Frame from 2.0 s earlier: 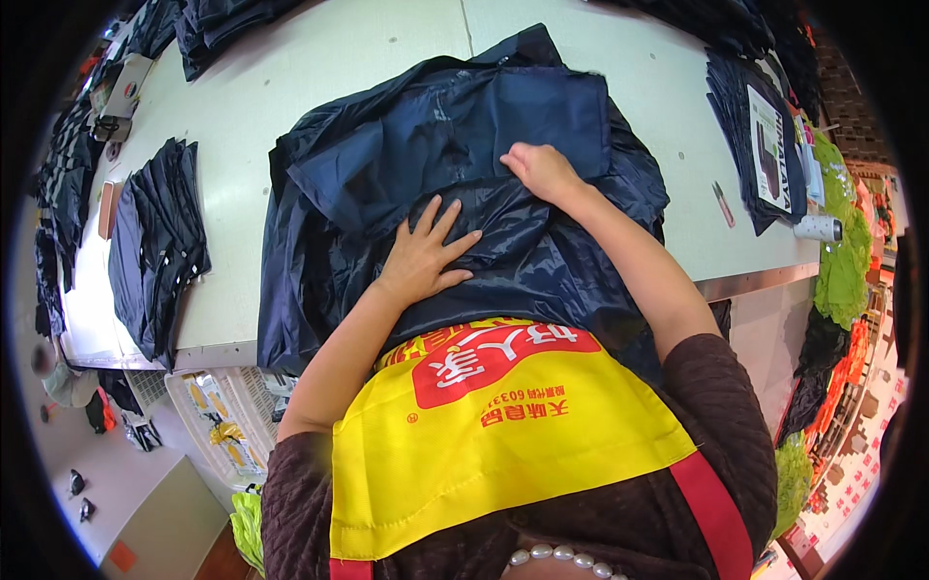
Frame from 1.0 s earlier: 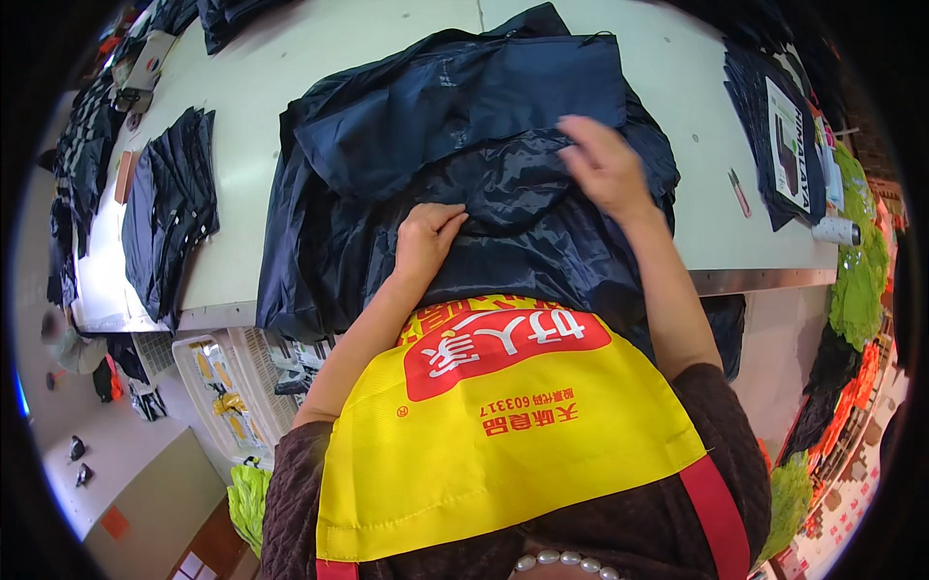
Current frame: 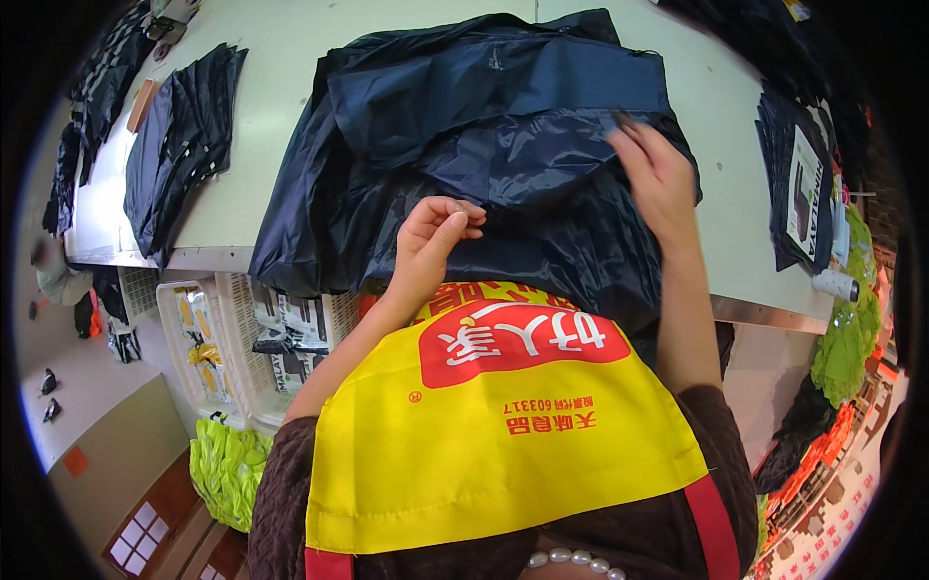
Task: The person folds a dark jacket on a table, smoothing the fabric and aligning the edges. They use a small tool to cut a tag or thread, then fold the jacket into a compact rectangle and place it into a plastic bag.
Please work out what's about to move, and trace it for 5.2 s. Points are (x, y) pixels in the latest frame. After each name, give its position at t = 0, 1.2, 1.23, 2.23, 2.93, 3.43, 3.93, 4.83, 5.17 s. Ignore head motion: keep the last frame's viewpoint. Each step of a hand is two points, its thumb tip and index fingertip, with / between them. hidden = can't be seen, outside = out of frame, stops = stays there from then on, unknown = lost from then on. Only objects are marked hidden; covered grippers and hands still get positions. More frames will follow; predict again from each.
dark navy jacket: (479, 174) (453, 178) (453, 179) (458, 179) (473, 167) (487, 160) (471, 164) (464, 153) (478, 148)
pink-handled thread snips: (623, 125) (494, 227) (492, 227) (489, 235) (524, 135) (561, 77) (533, 105) (729, 183) (718, 170)
left hand: (456, 216)/(463, 213) (448, 263)/(455, 257) (449, 264)/(456, 258) (456, 276)/(460, 272) (381, 250)/(382, 250) (524, 185)/(516, 164) (407, 190)/(406, 186) (345, 106)/(340, 119) (334, 93)/(312, 91)
right hand: (616, 139)/(615, 126) (505, 226)/(500, 250) (504, 225)/(500, 249) (501, 233)/(505, 260) (521, 155)/(528, 136) (542, 92)/(547, 91) (534, 122)/(532, 110) (725, 185)/(734, 184) (718, 178)/(722, 181)

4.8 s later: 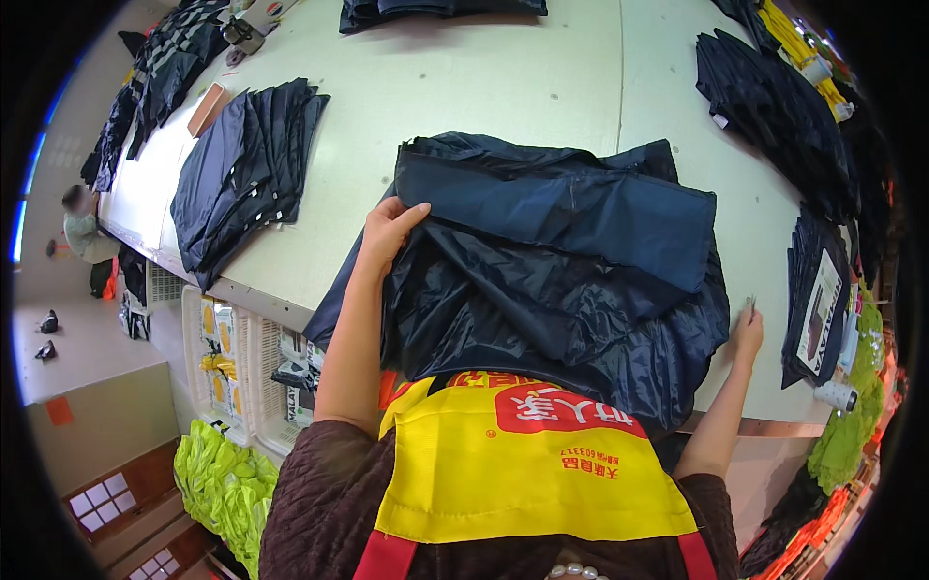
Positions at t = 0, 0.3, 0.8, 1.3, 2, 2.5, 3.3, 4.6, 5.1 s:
dark navy jacket: (530, 275) (544, 275) (564, 274) (558, 280) (556, 271) (556, 265) (548, 277) (560, 254) (556, 260)
left hand: (426, 205)/(418, 214) (420, 193)/(397, 182) (595, 320)/(611, 263) (526, 299)/(532, 266) (533, 239)/(554, 215) (543, 224)/(541, 178) (537, 252)/(527, 241) (553, 252)/(549, 226) (556, 241)/(554, 220)
right hand: (748, 308)/(757, 306) (743, 309)/(746, 309) (675, 272)/(689, 270) (563, 272)/(573, 231) (581, 244)/(587, 226) (548, 224)/(563, 188) (575, 265)/(589, 236) (555, 255)/(560, 250) (564, 233)/(560, 226)

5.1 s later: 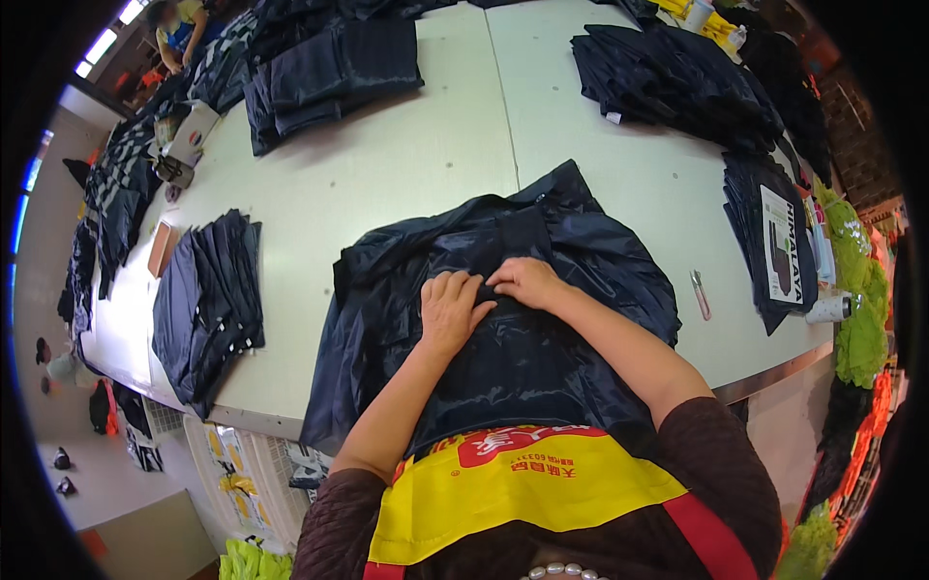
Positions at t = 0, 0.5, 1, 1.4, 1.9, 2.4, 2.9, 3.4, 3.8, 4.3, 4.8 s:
dark navy jacket: (496, 316) (492, 319) (485, 317) (477, 316) (464, 316) (471, 310) (500, 298) (505, 294) (504, 287) (505, 286) (497, 292)
left hand: (489, 299)/(481, 281) (482, 284)/(479, 269) (475, 267)/(471, 253) (467, 259)/(466, 239) (467, 245)/(468, 228) (470, 213)/(470, 210) (472, 178)/(469, 183) (532, 191)/(532, 181) (531, 179)/(526, 175) (493, 185)/(492, 171) (543, 180)/(537, 175)
right hand: (498, 288)/(493, 283) (491, 281)/(490, 265) (484, 267)/(482, 249) (479, 248)/(483, 239) (421, 212)/(412, 210) (426, 194)/(432, 185) (541, 173)/(543, 168) (537, 176)/(539, 171) (530, 165)/(530, 159) (550, 178)/(552, 174) (554, 178)/(554, 175)

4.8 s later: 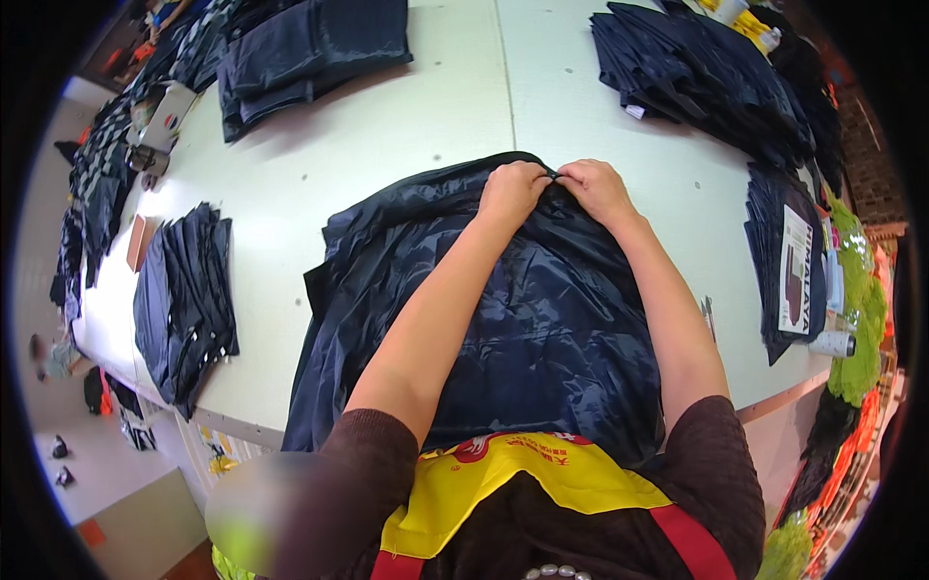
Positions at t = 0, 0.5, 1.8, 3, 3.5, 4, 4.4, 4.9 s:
dark navy jacket: (486, 307) (478, 316) (470, 324) (470, 311) (470, 312) (470, 307) (469, 311) (459, 319)
pink-handled thread snips: (708, 318) (708, 318) (708, 318) (708, 318) (709, 313) (710, 309) (694, 292) (300, 263)
left hand: (548, 182)/(542, 175) (495, 172)/(488, 178) (383, 208)/(382, 206) (382, 185)/(381, 192) (316, 249)/(327, 256) (318, 235)/(325, 235) (325, 229)/(332, 234) (326, 231)/(332, 234)
right hand: (561, 180)/(561, 175) (580, 167)/(584, 167) (408, 209)/(412, 194) (509, 192)/(508, 165) (706, 281)/(723, 282) (715, 296)/(719, 307) (720, 255)/(712, 256) (345, 249)/(357, 235)

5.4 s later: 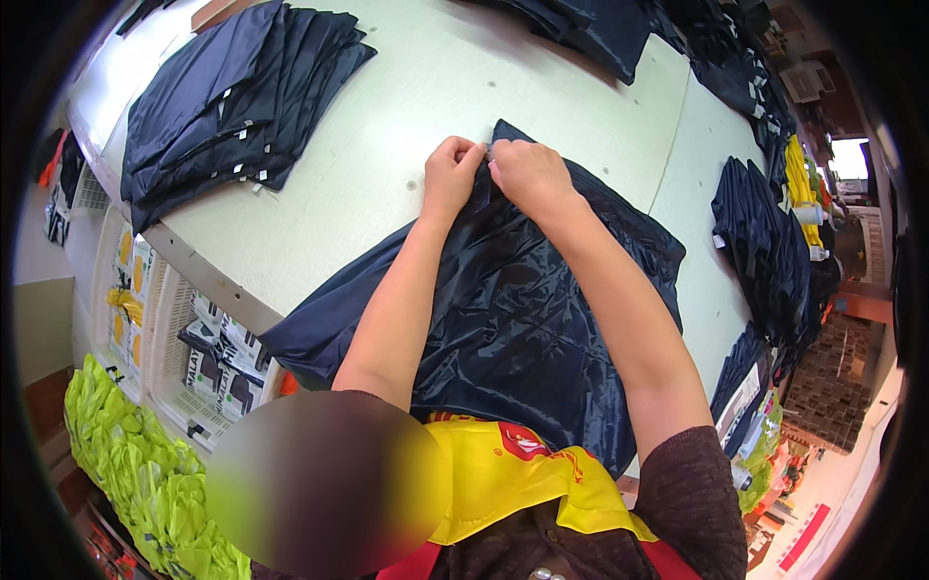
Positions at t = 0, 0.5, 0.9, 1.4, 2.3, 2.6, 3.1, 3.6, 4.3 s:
dark navy jacket: (515, 297) (548, 306) (541, 309) (619, 468) (600, 246) (591, 236) (580, 306) (563, 287) (553, 276)
pink-handled thread snips: (492, 155) (708, 332) (668, 366) (640, 375) (572, 394) (598, 416) (629, 428) (624, 328) (580, 348)
left hand: (481, 147)/(476, 153) (415, 189)/(408, 193) (414, 288)/(395, 239) (265, 485)/(232, 366) (408, 283)/(385, 241) (384, 218)/(378, 218) (411, 268)/(423, 249) (386, 229)/(396, 208) (292, 140)/(289, 140)
right hand: (500, 159)/(506, 161) (671, 324)/(674, 336) (624, 363)/(645, 351) (748, 509)/(772, 485) (563, 365)/(566, 351) (608, 388)/(609, 382) (625, 386)/(623, 370) (605, 309)/(606, 295) (563, 325)/(566, 326)

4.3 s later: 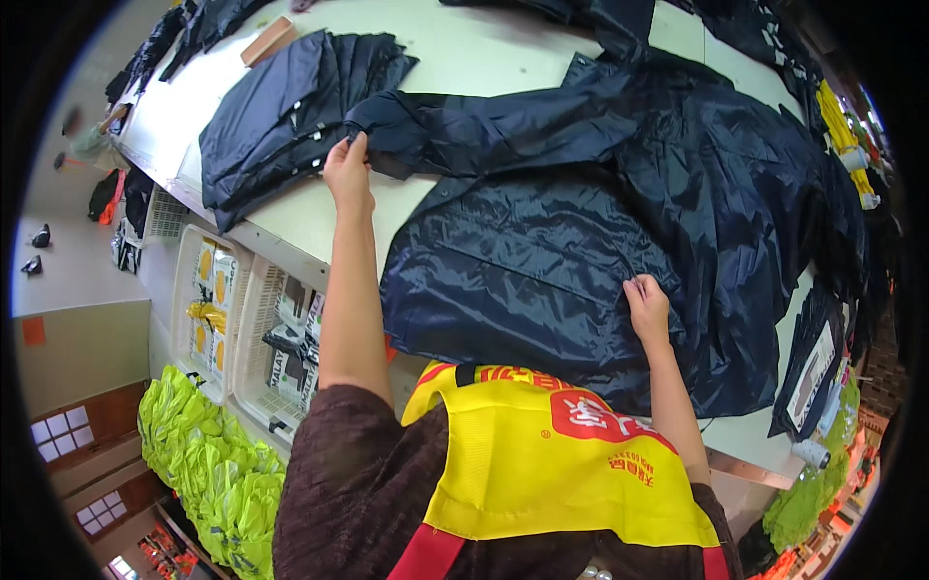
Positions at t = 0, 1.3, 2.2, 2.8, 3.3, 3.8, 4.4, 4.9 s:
dark navy jacket: (610, 232) (665, 291) (675, 277) (673, 299) (674, 292) (686, 284) (705, 249) (709, 270)
pink-handled thread snips: (637, 286) (646, 337) (630, 390) (677, 385) (651, 376) (662, 355) (660, 304) (656, 270)
left hand: (358, 139)/(356, 140) (584, 347)/(588, 342) (596, 343)/(601, 357) (602, 339)/(614, 361) (605, 340)/(620, 361) (597, 358)/(612, 356) (547, 240)/(548, 242) (515, 284)/(524, 289)
right hand: (627, 280)/(630, 282) (625, 358)/(616, 332) (630, 397)/(644, 397) (663, 402)/(681, 378) (643, 394)/(662, 372) (620, 385)/(645, 348) (577, 300)/(598, 286) (637, 287)/(647, 287)

